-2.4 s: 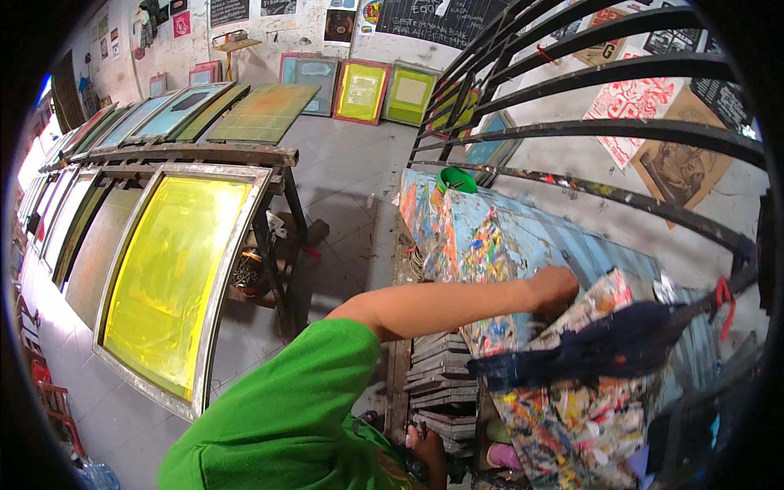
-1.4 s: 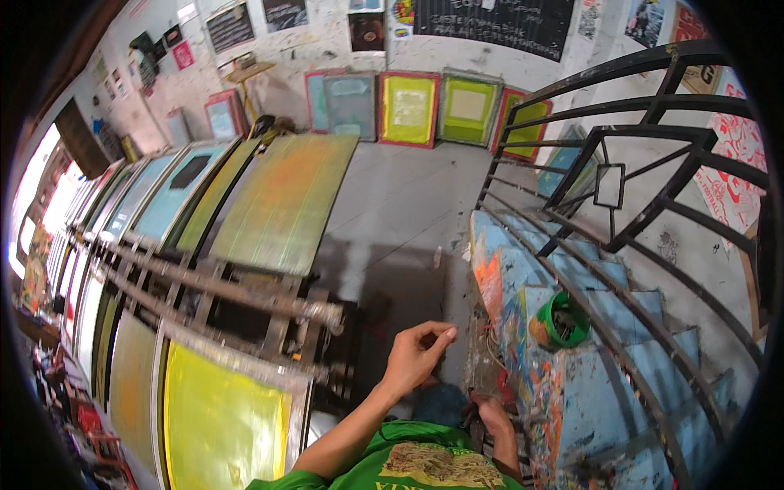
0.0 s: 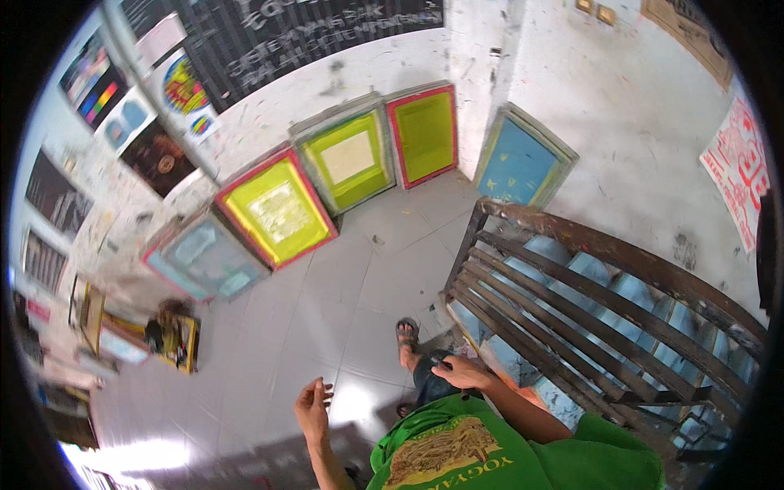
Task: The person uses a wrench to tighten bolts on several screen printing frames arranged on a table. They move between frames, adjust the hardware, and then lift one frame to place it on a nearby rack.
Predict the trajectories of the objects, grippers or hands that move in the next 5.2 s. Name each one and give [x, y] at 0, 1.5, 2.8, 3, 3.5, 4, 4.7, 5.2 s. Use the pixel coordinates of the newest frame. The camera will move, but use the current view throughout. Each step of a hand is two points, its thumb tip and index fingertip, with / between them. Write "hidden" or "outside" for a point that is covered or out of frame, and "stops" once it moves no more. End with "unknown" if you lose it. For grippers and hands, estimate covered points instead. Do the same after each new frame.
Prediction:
blue mesh screen frame: [519, 165] [519, 165] [499, 184] [491, 195] [497, 180] [487, 185] stops
green mesh screen frame with pink border: hidden hidden [527, 156] [527, 156] [530, 161] [509, 173] [509, 173] [508, 181]
orange mesh screen frame with red border: hidden hidden hidden hidden [538, 142] [538, 149] [529, 154] [523, 164]
small dark metal wrench: [441, 364] [479, 189] [498, 183] [490, 192] [501, 172] stops
left hand: [319, 382]/[324, 382] [482, 130]/[482, 129] [490, 156]/[497, 154] [514, 148]/[522, 143] [521, 148]/[530, 137] [527, 141]/[534, 132] [516, 144]/[524, 141] [501, 156]/[512, 154]
right hand: [431, 371]/[443, 371] [476, 179]/[474, 198] [502, 175]/[493, 182] [494, 184]/[488, 191] [504, 163]/[498, 173] stops

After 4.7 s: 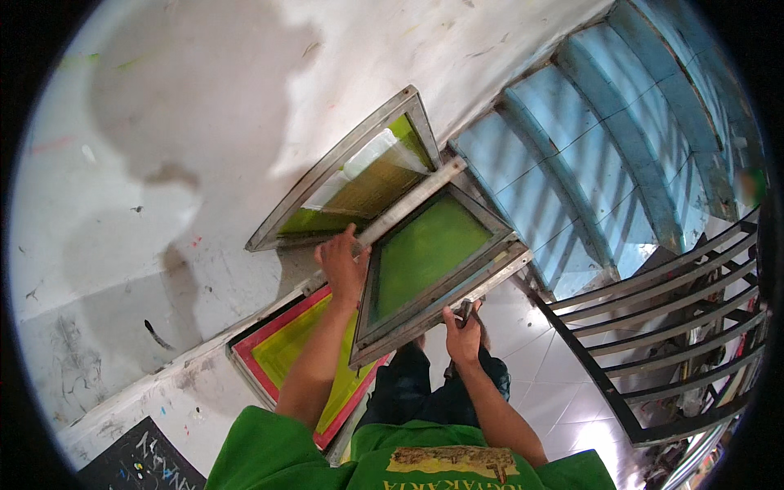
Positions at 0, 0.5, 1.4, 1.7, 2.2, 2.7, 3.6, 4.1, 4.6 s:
blue mesh screen frame: [451, 307] [455, 298] [455, 308] [457, 305] [455, 310] [456, 311] [467, 312] [450, 282] [403, 281]
green mesh screen frame with pink border: [426, 260] [449, 268] [431, 263] [436, 263] [446, 279] [439, 270] [436, 255] [426, 252] [394, 270]
orange mesh screen frame with red border: [390, 220] [415, 238] [391, 213] [401, 216] [409, 228] [404, 213] [328, 269] outside outside
lime-green screen frame with taped lettering: [361, 184] [361, 184] [361, 194] [369, 198] [379, 215] [385, 209] [145, 165] [199, 483] outside
small dark metal wrench: [463, 312] [465, 317] [464, 327] [469, 326] [474, 330] [473, 332] [454, 318] [449, 298] [453, 291]
left hand: [369, 251]/[355, 229] [407, 290]/[396, 264] [363, 235]/[350, 226] [377, 248]/[365, 239] [395, 268]/[368, 236] [375, 246]/[354, 215] [188, 400]/[108, 332] unknown
right hand: [447, 308]/[452, 313] [450, 312]/[454, 315] [451, 322]/[459, 325] [455, 319]/[465, 330] [458, 326]/[475, 334] [456, 330]/[472, 336] [441, 322]/[447, 323] [425, 302]/[439, 304] [404, 277]/[436, 266]

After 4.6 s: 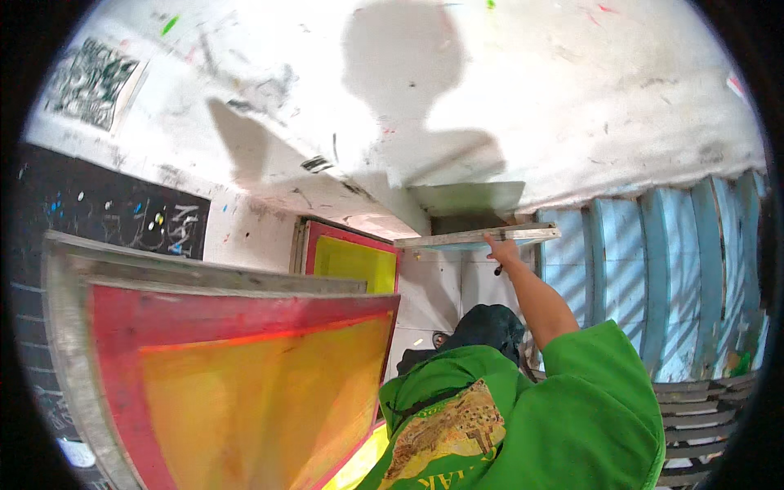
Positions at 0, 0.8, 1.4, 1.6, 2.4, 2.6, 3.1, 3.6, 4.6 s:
blue mesh screen frame: [470, 243] [468, 215] hidden hidden hidden hidden hidden [545, 359] [545, 359]
orange mesh screen frame with red border: [257, 398] [355, 461] outside outside hidden hidden hidden hidden hidden
lime-green screen frame with taped lettering: [208, 272] [320, 471] outside outside outside outside outside hidden hidden
small dark metal wrench: [500, 263] [507, 206] [381, 316] [359, 374] hidden hidden hidden hidden hidden
left hand: outside/[136, 487] outside outside outside outside outside outside unknown
right hand: [483, 228]/[498, 244] [488, 178]/[488, 181] [379, 330]/[386, 318] [365, 386]/[372, 372] outside outside outside unknown

